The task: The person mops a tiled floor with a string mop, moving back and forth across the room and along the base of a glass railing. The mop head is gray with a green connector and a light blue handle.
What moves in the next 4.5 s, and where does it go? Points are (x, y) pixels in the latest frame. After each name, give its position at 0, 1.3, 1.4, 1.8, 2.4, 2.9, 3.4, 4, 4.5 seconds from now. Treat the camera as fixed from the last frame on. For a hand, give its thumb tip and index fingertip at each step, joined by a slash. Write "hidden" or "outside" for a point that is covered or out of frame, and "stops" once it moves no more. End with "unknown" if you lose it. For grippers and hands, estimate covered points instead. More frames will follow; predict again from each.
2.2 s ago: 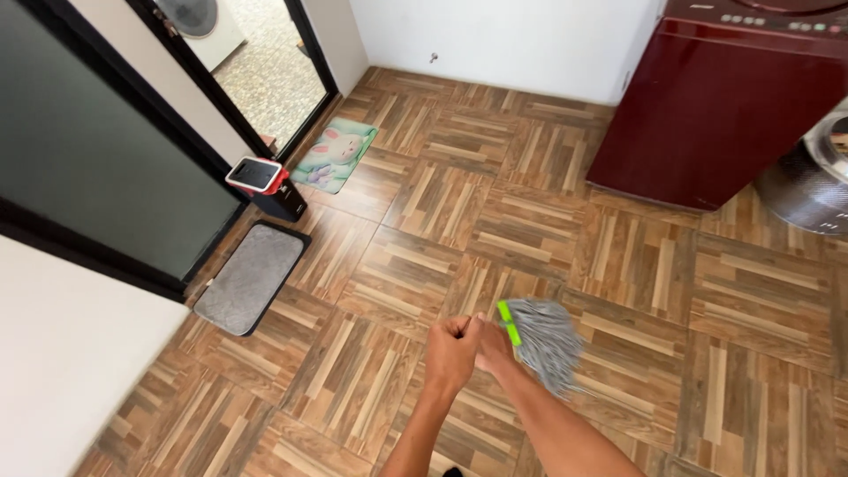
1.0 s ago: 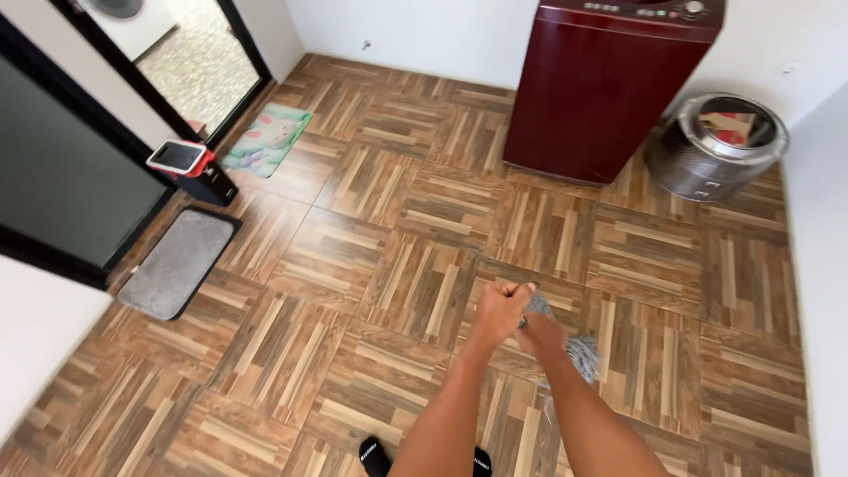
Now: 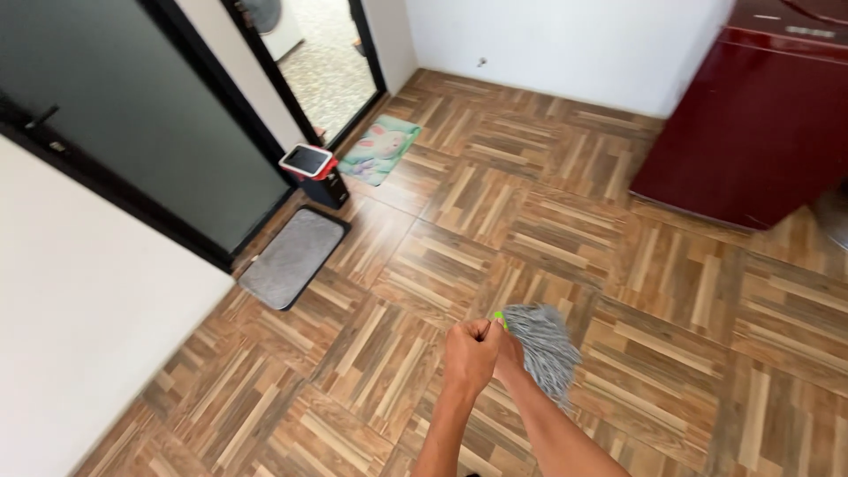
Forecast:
gray string mop with green connector and light blue handle: (527, 341) outside outside outside (394, 422) (533, 436) outside outside (827, 458)
left hand: (498, 325)/(490, 352) (728, 460)/outside outside (559, 473)/outside (374, 471)/outside (436, 470)/outside outside outside (709, 429)/(702, 466)
right hand: (494, 332)/(487, 340) (690, 476)/outside outside outside/(565, 476) (381, 462)/(385, 465) (459, 466)/outside outside outside (677, 436)/(671, 439)

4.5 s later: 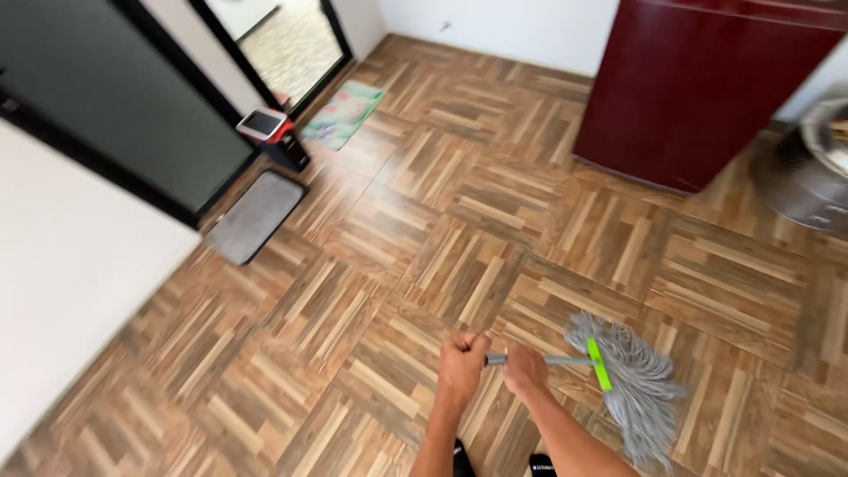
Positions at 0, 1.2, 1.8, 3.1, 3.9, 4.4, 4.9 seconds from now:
gray string mop with green connector and light blue handle: (599, 364) (439, 438) outside (273, 469) (304, 409) (360, 368) outside
left hand: (488, 334)/(468, 360) outside outside outside (278, 460)/outside (316, 455)/outside outside
right hand: (511, 357)/(509, 360) outside outside outside (319, 441)/(330, 437) (356, 434)/(368, 435) outside

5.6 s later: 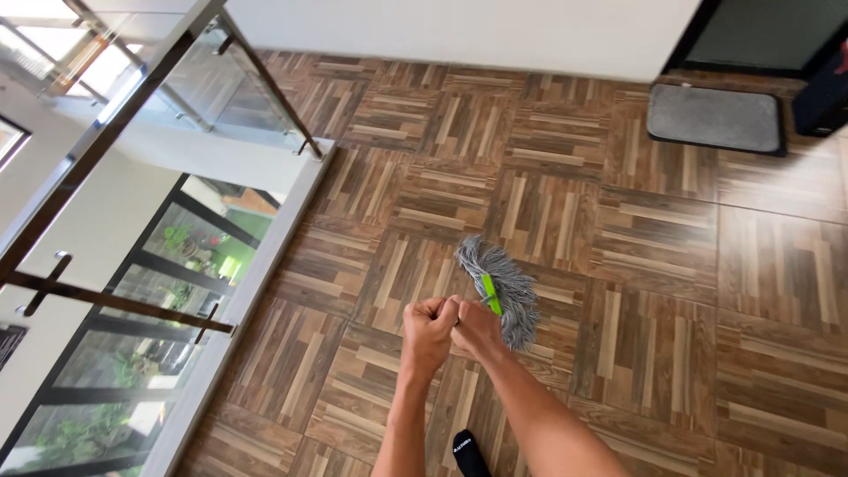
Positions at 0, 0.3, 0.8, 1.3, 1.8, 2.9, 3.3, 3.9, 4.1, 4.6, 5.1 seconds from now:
gray string mop with green connector and light blue handle: (493, 294) (619, 347) (826, 446) (631, 394) (393, 308) (788, 464) (618, 392) (402, 311) (360, 332) (372, 286) (439, 205)
left hand: (454, 300)/(439, 328) (561, 328)/(551, 353) (755, 453)/(726, 472) (544, 348)/(511, 366) (419, 342)/(400, 373) (670, 440)/(669, 474) (482, 380)/(482, 417) (342, 371)/(330, 410) (280, 373)/(268, 412) (296, 334)/(296, 363) (403, 268)/(401, 291)
right hand: (454, 316)/(461, 323) (556, 347)/(548, 351) (694, 439)/(693, 443) (542, 375)/(539, 380) (404, 334)/(408, 334) (645, 444)/(637, 447) (501, 399)/(495, 400) (371, 373)/(367, 374) (334, 381)/(330, 383) (356, 336)/(350, 347) (433, 289)/(429, 283)

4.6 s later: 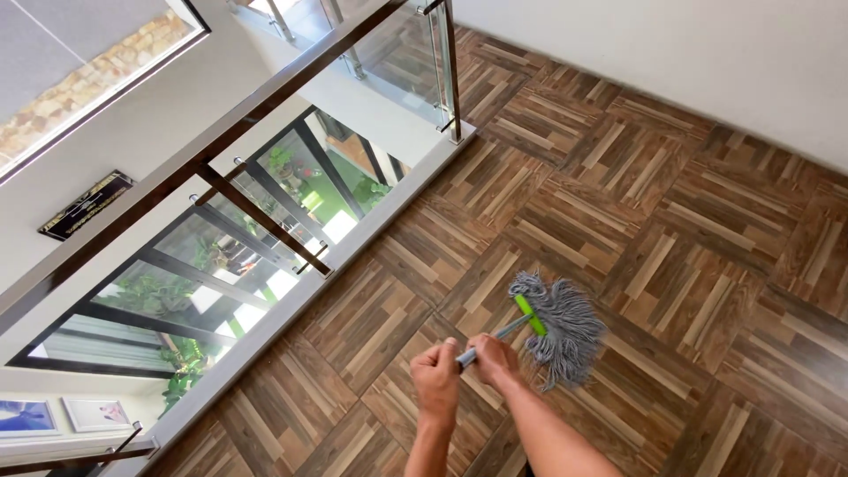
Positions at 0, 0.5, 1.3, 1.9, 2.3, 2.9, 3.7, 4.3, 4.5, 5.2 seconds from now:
gray string mop with green connector and light blue handle: (530, 315) (619, 252) (378, 290) (438, 229) (462, 169) (344, 203) (308, 184) (387, 119) (391, 117) (313, 157)
left hand: (450, 339)/(446, 371) (569, 310)/(563, 336) (283, 290)/(273, 325) (369, 311)/(372, 329) (425, 202)/(418, 218) (284, 176)/(261, 195) (312, 177)/(296, 192) (375, 126)/(371, 135) (356, 125)/(349, 138) (264, 130)/(261, 146)
right hand: (480, 352)/(471, 360) (567, 333)/(562, 324) (333, 337)/(337, 336) (400, 312)/(402, 315) (441, 236)/(443, 238) (321, 233)/(329, 239) (342, 223)/(342, 226) (388, 162)/(390, 168) (376, 164)/(377, 173) (294, 178)/(305, 188)

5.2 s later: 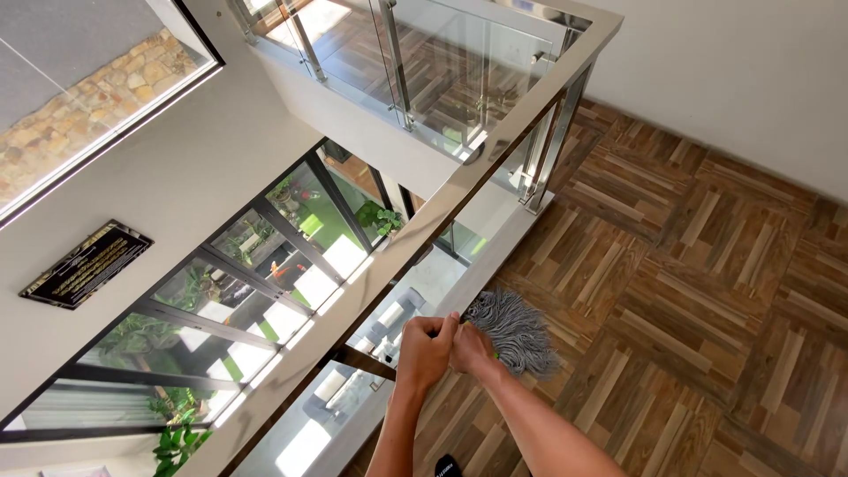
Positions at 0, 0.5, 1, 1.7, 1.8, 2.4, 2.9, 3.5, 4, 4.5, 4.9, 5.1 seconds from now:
gray string mop with green connector and light blue handle: (498, 333) (561, 292) (520, 300) (537, 272) (549, 265) (603, 227) (602, 207) (561, 231) (569, 216) (593, 253) (600, 264) (608, 240)
left hand: (452, 316)/(457, 347) (459, 271)/(450, 286) (434, 353)/(437, 356) (480, 375)/(475, 378) (512, 351)/(500, 360) (617, 286)/(611, 299) (578, 303)/(605, 287) (542, 319)/(581, 319) (535, 333)/(575, 331) (589, 353)/(614, 336) (608, 356)/(627, 351) (591, 351)/(610, 346)
right hand: (448, 341)/(453, 347) (487, 287)/(487, 294) (444, 358)/(436, 364) (491, 377)/(479, 358) (508, 350)/(502, 327) (649, 323)/(650, 319) (625, 277)/(609, 284) (555, 356)/(564, 359) (587, 332)/(588, 338) (644, 364)/(631, 375) (630, 370)/(621, 375) (613, 364)/(610, 368)

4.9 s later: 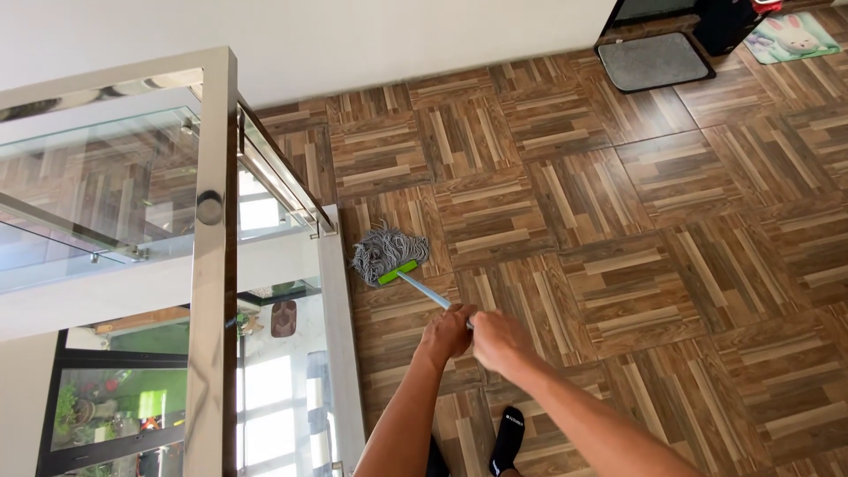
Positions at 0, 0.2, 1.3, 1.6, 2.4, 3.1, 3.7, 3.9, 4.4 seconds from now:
gray string mop with green connector and light blue handle: (399, 274) (388, 246) (472, 258) (433, 219) (488, 264) (449, 220) (412, 292) (388, 288) (383, 334)
left hand: (467, 332)/(473, 312) (454, 338)/(462, 318) (566, 316)/(568, 284) (514, 315)/(518, 283) (541, 311)/(544, 285) (496, 335)/(492, 303) (480, 365)/(484, 336) (437, 399)/(439, 361) (409, 437)/(422, 397)
right hand: (484, 346)/(483, 352) (473, 344)/(474, 345) (618, 301)/(607, 296) (528, 267)/(525, 270) (647, 353)/(657, 356) (531, 299)/(530, 296) (548, 384)/(545, 375) (497, 353)/(488, 339) (535, 467)/(517, 441)

